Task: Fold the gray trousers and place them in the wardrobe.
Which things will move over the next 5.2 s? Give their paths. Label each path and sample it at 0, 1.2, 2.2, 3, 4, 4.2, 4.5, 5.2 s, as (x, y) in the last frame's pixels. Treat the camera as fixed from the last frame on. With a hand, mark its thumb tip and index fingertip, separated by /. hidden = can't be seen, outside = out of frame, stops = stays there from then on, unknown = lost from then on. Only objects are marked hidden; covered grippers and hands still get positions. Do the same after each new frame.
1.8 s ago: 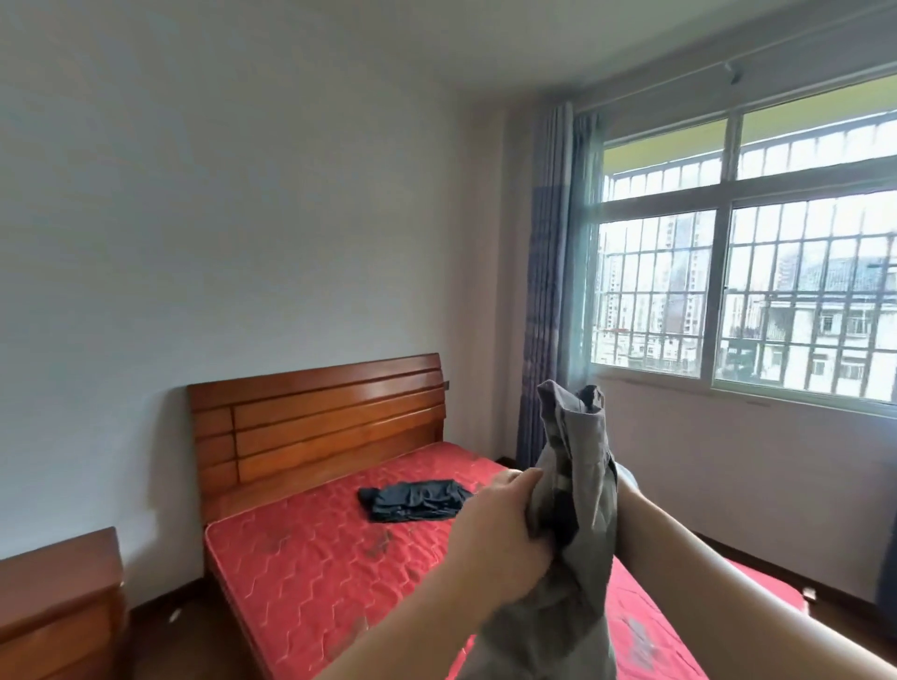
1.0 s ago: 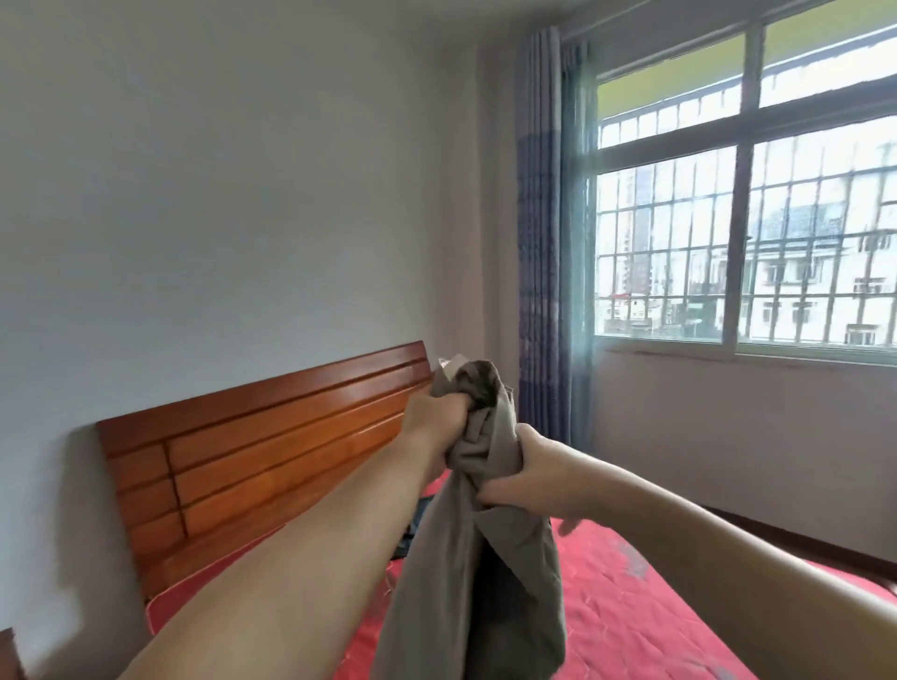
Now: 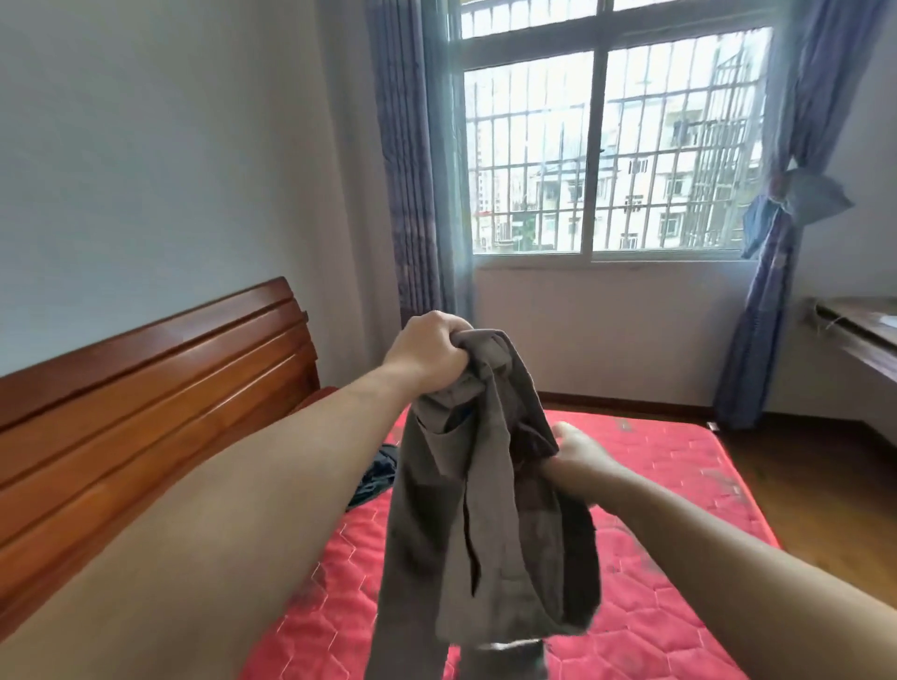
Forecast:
gray trousers: (476, 512) (428, 538) (475, 299) outside (471, 638) (480, 646) (485, 641) outside
left hand: (454, 353)/(481, 355) (371, 467)/(376, 481) (419, 255)/(432, 256) outside outside outside outside (443, 665)/(444, 646)
right hand: (525, 461)/(535, 459) (519, 527)/(516, 522) (555, 273)/(549, 268) outside outside outside outside outside

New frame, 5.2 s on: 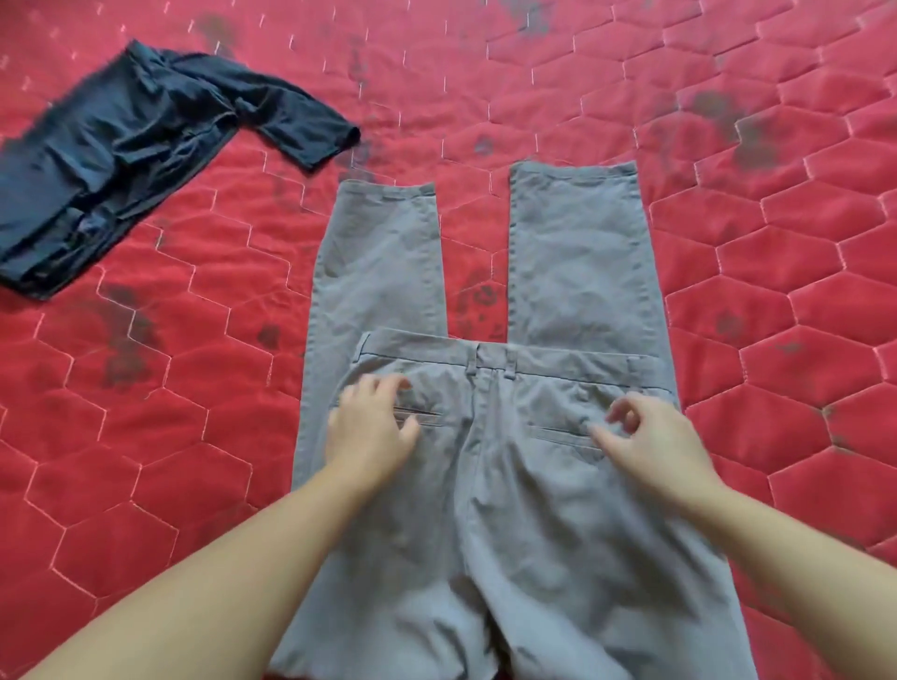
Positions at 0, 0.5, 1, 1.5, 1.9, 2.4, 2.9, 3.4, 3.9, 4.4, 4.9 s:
gray trousers: (498, 442) (485, 408) (475, 392) (475, 401) (473, 410) (481, 415) (505, 415) (480, 331) (493, 339) (495, 349) (512, 393)
left hand: (418, 416)/(411, 384) (347, 350)/(350, 348) (342, 421)/(350, 436) (305, 582)/(300, 586) (280, 557)/(258, 597) (415, 523)/(412, 471) (555, 362)/(554, 315) (570, 321)/(577, 272) (567, 331)/(569, 291) (565, 329)/(567, 291) (490, 379)/(499, 353)
right hand: (585, 432)/(602, 432) (627, 320)/(616, 306) (460, 504)/(454, 457) (474, 630)/(499, 589) (574, 614)/(556, 568) (553, 638)/(562, 609) (601, 372)/(614, 344) (589, 260)/(600, 270) (594, 210)/(596, 170) (566, 203)/(570, 199) (546, 407)/(568, 382)

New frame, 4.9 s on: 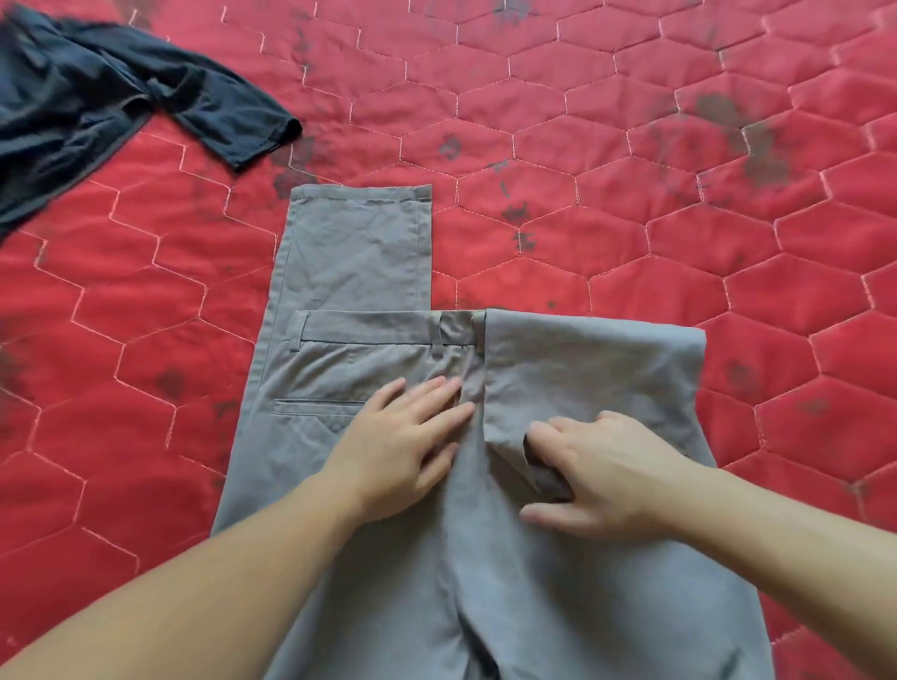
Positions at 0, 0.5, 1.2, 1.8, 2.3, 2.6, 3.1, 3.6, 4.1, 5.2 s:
gray trousers: (476, 470) (451, 441) (402, 398) (407, 447) (411, 518) (437, 547) (458, 546) (449, 530) (450, 524) (439, 537)
left hand: (450, 446)/(464, 409) (344, 395)/(343, 346) (340, 406)/(342, 349) (313, 457)/(314, 398) (218, 401)/(271, 423) (190, 388)/(280, 407) (272, 471)/(274, 491) (253, 447)/(261, 451) (275, 460)/(279, 475) (227, 630)/(228, 613)
right hand: (519, 499)/(548, 463) (494, 407)/(519, 405) (351, 155)/(362, 148) (356, 276)/(351, 271) (342, 360)/(358, 355) (388, 489)/(367, 465) (393, 459)/(377, 408) (393, 431)/(410, 373) (391, 379)/(384, 342) (259, 654)/(271, 553)

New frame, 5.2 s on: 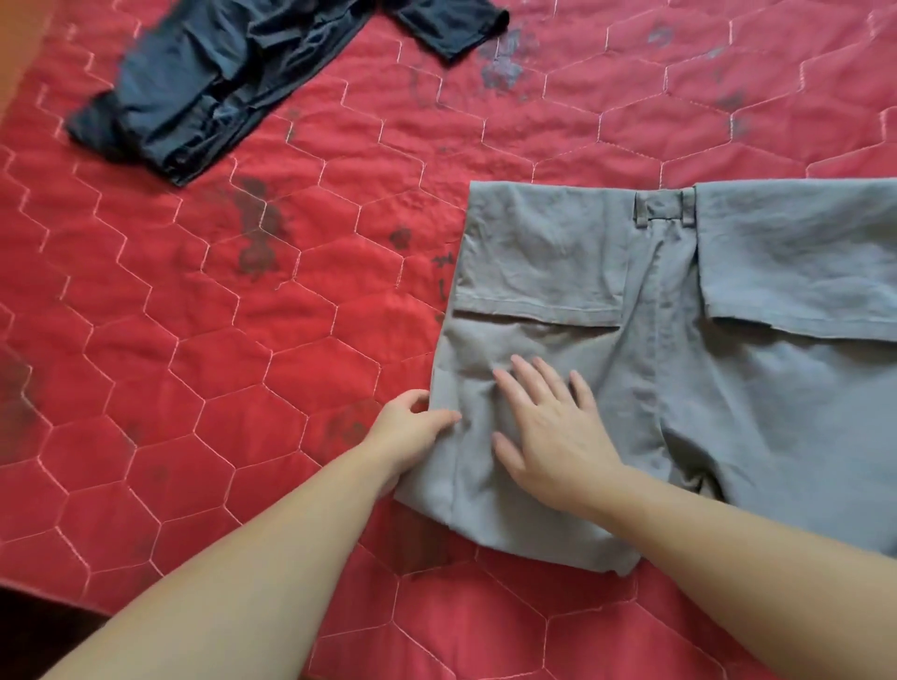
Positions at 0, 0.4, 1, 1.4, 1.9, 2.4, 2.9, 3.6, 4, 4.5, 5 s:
gray trousers: (652, 365) (672, 360) (792, 389) (890, 363) (837, 385) (815, 379) (827, 396) (842, 398) (829, 386) (726, 434) (751, 489)
left hand: (457, 418)/(452, 410) (501, 430)/(515, 336) (761, 444)/(752, 302) outside (785, 449)/(719, 412) (762, 529)/(709, 507) (755, 590)/(731, 576) (754, 537)/(730, 501) (752, 530)/(733, 509) (606, 530)/(598, 528) (626, 604)/(650, 605)
right hand: (492, 431)/(496, 365) (482, 307)/(547, 258) (668, 258)/(652, 252) outside outside/(864, 420) (882, 543)/(836, 527) outside (734, 472)/(725, 411) (689, 457)/(689, 397) (759, 599)/(791, 611) outside/(741, 657)

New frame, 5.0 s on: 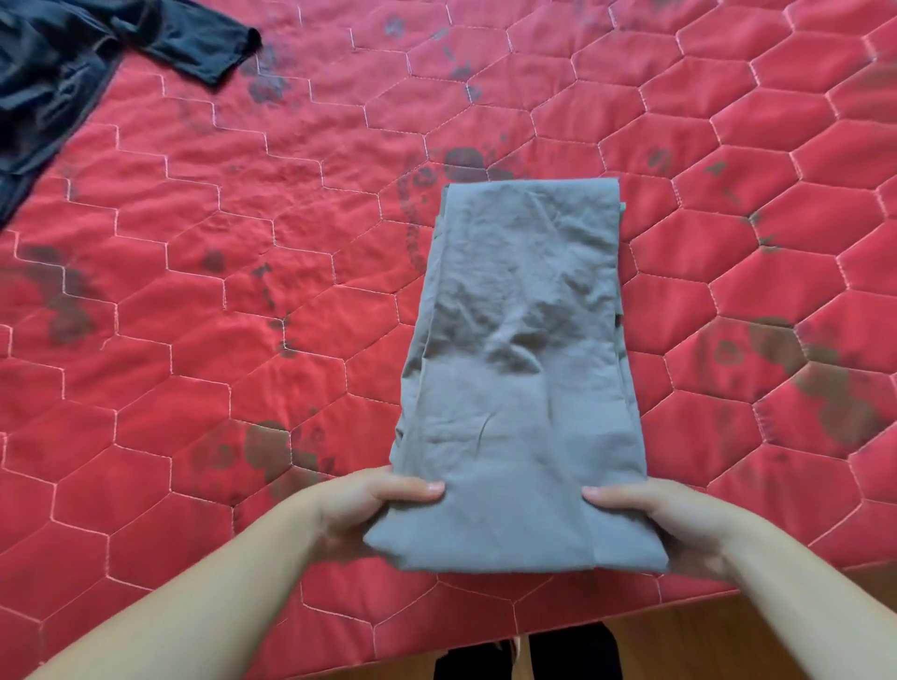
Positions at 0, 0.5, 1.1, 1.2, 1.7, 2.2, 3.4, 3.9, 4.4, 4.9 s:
gray trousers: (521, 372) (526, 319) (531, 297) (532, 291) (531, 291) (543, 270) (542, 263) (530, 268) (529, 312) (516, 364)
left hand: (446, 493)/(472, 488) (442, 313)/(418, 301) (438, 281)/(442, 289) (437, 263)/(446, 276) (452, 253)/(440, 263) (445, 214)/(453, 237) (523, 254)/(507, 212) (495, 224)/(450, 192) (474, 278)/(445, 309) (463, 312)/(462, 364)
right hand: (575, 510)/(555, 500) (614, 290)/(616, 313) (605, 288)/(602, 295) (611, 271)/(624, 302) (617, 264)/(607, 283) (638, 238)/(644, 279) (599, 190)/(616, 161) (562, 219)/(586, 188) (583, 270)/(605, 305) (568, 304)/(566, 355)

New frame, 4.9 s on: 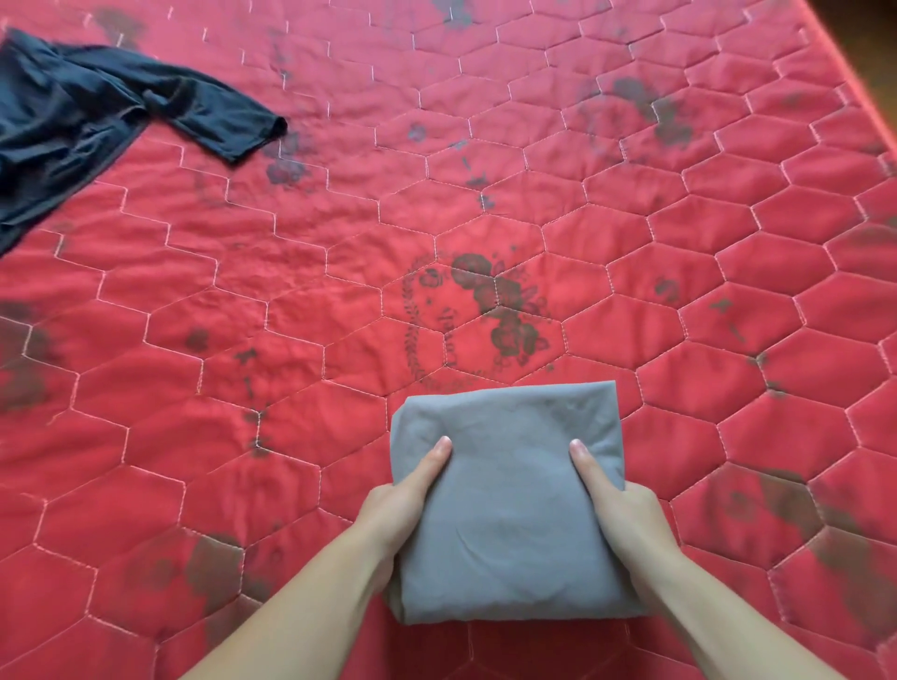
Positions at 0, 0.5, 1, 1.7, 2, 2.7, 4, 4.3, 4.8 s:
gray trousers: (510, 502) (374, 434) hidden hidden hidden hidden hidden hidden hidden
left hand: (459, 444)/(449, 487) (179, 320)/(311, 396) unknown
right hand: (572, 442)/(565, 493) (477, 289)/(460, 378) unknown

